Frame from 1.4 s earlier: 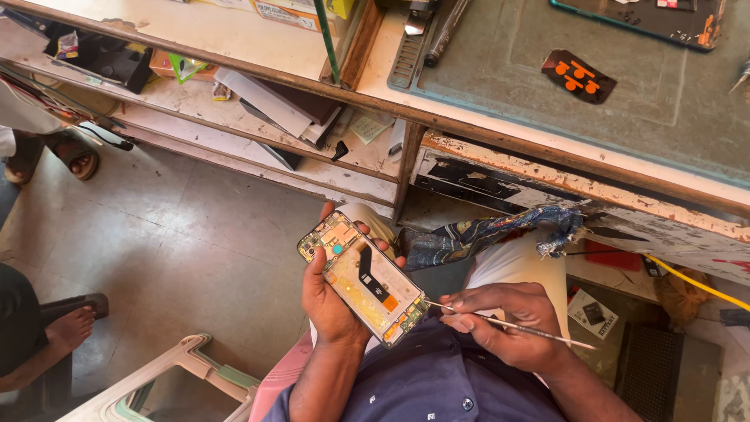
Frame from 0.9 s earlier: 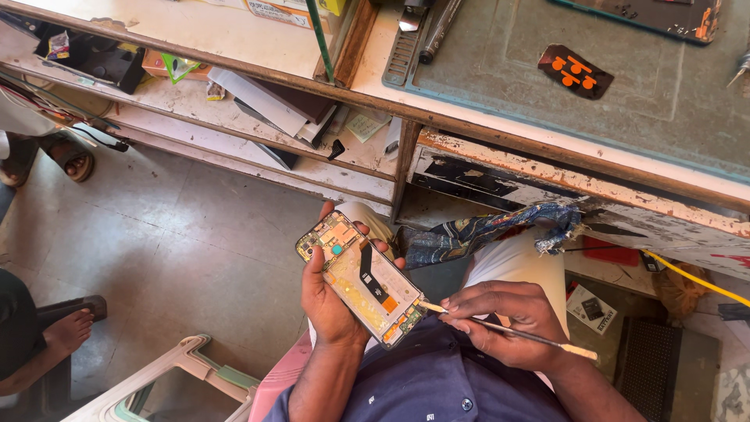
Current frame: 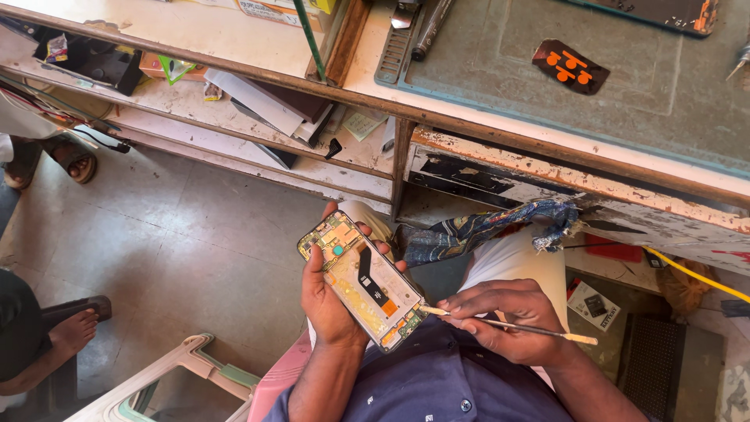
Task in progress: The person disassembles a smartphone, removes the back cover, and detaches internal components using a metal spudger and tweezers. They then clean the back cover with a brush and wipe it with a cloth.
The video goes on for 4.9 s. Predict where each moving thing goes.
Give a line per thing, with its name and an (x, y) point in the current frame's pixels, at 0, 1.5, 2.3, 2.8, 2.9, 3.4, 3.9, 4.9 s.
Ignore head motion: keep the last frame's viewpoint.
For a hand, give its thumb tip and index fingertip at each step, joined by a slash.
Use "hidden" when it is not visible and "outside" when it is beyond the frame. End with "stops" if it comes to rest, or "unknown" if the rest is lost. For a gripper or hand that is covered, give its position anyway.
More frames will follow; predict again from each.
opened smartphone with loose display: (361, 281) (372, 283) (369, 281) (377, 258) (375, 256) (370, 257) (351, 256) (338, 275)
thin metal spudger: (507, 325) (497, 303) (489, 296) (485, 299) (481, 302) (458, 318) (437, 308) (368, 315)
left hand: (310, 246)/(332, 205) (324, 254)/(337, 207) (316, 253)/(330, 206) (339, 233)/(343, 215) (355, 235)/(344, 218) (362, 241)/(318, 207) (359, 242)/(292, 218) (277, 261)/(342, 226)
right hand: (466, 327)/(459, 316) (437, 309)/(440, 296) (441, 299)/(436, 294) (439, 297)/(445, 290) (438, 297)/(444, 290) (424, 310)/(430, 305) (398, 303)/(401, 294) (376, 350)/(377, 331)

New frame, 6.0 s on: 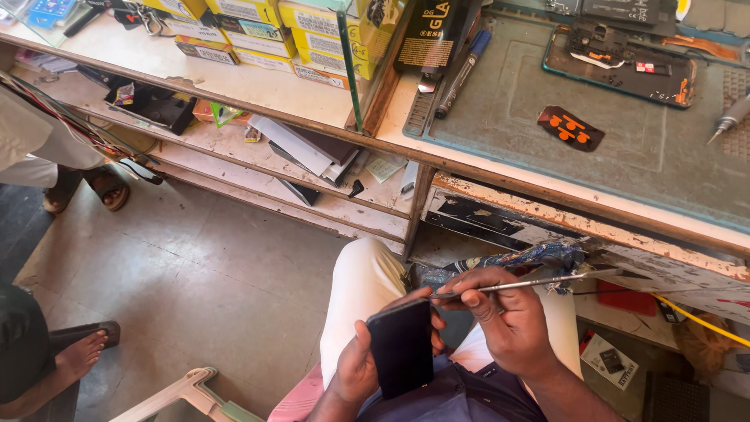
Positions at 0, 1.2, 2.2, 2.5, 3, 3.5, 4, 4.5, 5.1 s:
opened smartphone with loose display: (402, 346) (407, 346) (382, 302) (378, 304) (379, 302) stops
thin metal spudger: (524, 284) (520, 292) (454, 341) (445, 342) (457, 346) (472, 338) (482, 341) (475, 343) (473, 338)
left hand: (352, 319)/(424, 289) (371, 340)/(438, 316) (348, 306)/(363, 244) (347, 308)/(350, 245) (354, 311)/(345, 249) (340, 320)/(332, 245) (355, 310)/(344, 237) (337, 304)/(344, 231) (344, 282)/(355, 235)
right hand: (472, 297)/(460, 291) (469, 323)/(464, 322) (398, 364)/(417, 308) (392, 362)/(413, 309) (400, 355)/(422, 317) (419, 356)/(445, 317) (428, 351)/(451, 313) (421, 355)/(446, 318) (413, 339)/(439, 310)

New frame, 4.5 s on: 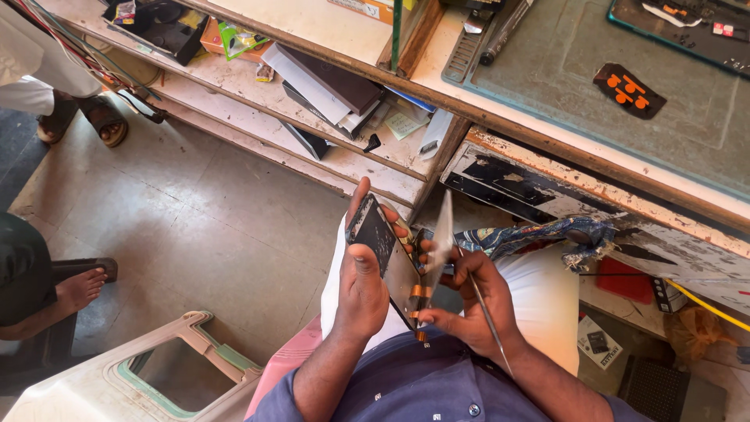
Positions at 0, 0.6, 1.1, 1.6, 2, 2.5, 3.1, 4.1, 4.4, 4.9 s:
opened smartphone with loose display: (396, 264) (396, 262) (404, 263) (426, 254) (418, 252) (421, 261) stops
thin metal spudger: (485, 311) (483, 305) (483, 297) (494, 293) (489, 290) (484, 294) (483, 291) (485, 290) (483, 293) (489, 293)
left hand: (354, 256)/(361, 183) (358, 236)/(370, 190) (409, 228)/(377, 188) (446, 222)/(387, 182) (432, 214)/(375, 178) (444, 234)/(389, 186) (446, 234)/(385, 187) (451, 227)/(388, 185) (448, 225)/(385, 186) (450, 232)/(380, 180)
right hand: (428, 318)/(457, 284) (421, 301)/(450, 276) (431, 295)/(448, 275) (453, 284)/(429, 245) (454, 282)/(434, 243) (442, 298)/(429, 242) (441, 296)/(427, 246) (445, 291)/(423, 246) (445, 294)/(421, 246) (453, 293)/(424, 251)

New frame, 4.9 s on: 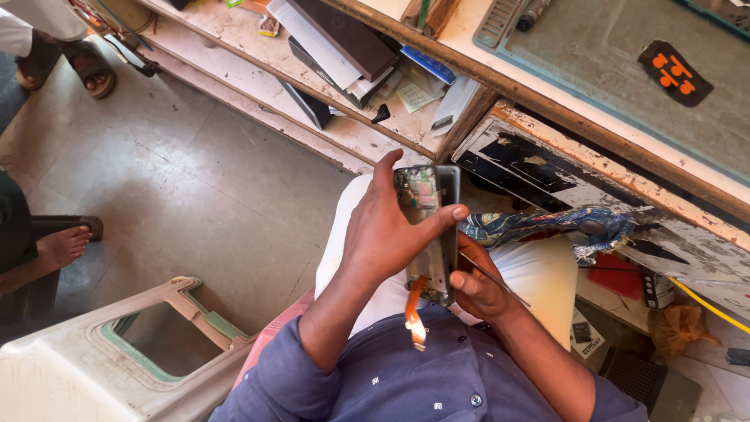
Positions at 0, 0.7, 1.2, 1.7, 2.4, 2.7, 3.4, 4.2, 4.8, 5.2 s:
opened smartphone with loose display: (428, 237) (416, 221) (400, 214) (432, 166) (639, 33) (665, 15) outside outside outside (660, 1)
thin metal spudger: (492, 279) (509, 273) (519, 279) (647, 294) outside outside outside outside (744, 155) outside
left hand: (460, 213)/(389, 154) (413, 213)/(389, 182) (398, 201)/(404, 182) (439, 157)/(442, 135) (663, 46)/outside (687, 36)/outside (700, 1)/outside outside outside outside
right hand: (456, 277)/(427, 232) (474, 244)/(436, 227) (472, 246)/(447, 229) (571, 257)/(569, 243) (678, 143)/(672, 137) (698, 156)/(687, 147) (675, 125)/(677, 105) (653, 127)/(655, 112) stops

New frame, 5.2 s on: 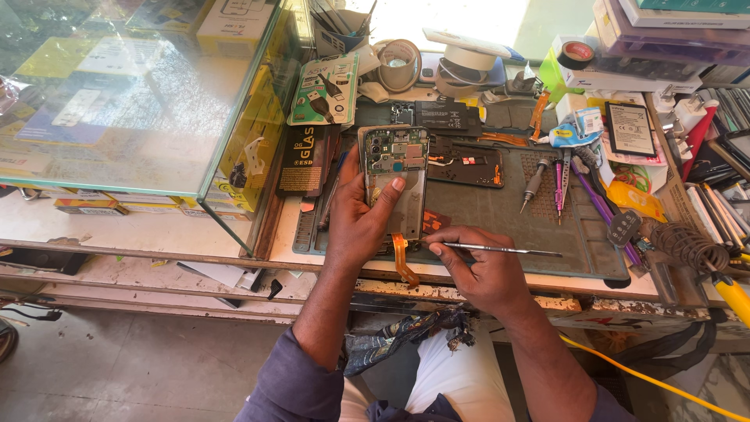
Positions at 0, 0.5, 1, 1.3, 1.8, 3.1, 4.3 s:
thin metal spudger: (492, 249) (490, 251) (481, 263) (479, 264) (486, 258) (459, 244) (491, 274)

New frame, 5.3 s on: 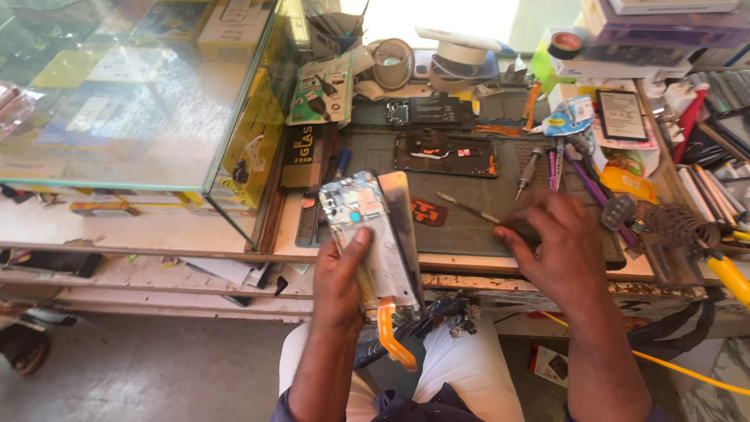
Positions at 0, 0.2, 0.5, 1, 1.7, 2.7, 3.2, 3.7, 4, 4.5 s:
opened smartphone with loose display: (370, 246) (392, 260) (398, 275) (397, 289) (377, 323) (400, 293) (405, 294) (407, 294) (406, 294) (401, 292)
left hand: (362, 234)/(370, 224) (384, 250)/(394, 239) (392, 265)/(403, 254) (380, 285)/(398, 266) (356, 334)/(374, 341) (398, 276)/(409, 267) (402, 280)/(413, 268) (403, 274)/(417, 270) (400, 274)/(413, 265) (392, 273)/(406, 262)
right hand: (499, 233)/(517, 227) (465, 276)/(449, 272) (446, 300)/(433, 298) (440, 319)/(430, 305) (423, 371)/(422, 344) (452, 370)/(448, 360) (453, 364)/(447, 353) (453, 370)/(450, 358) (449, 370)/(449, 359) (449, 364)/(452, 351)

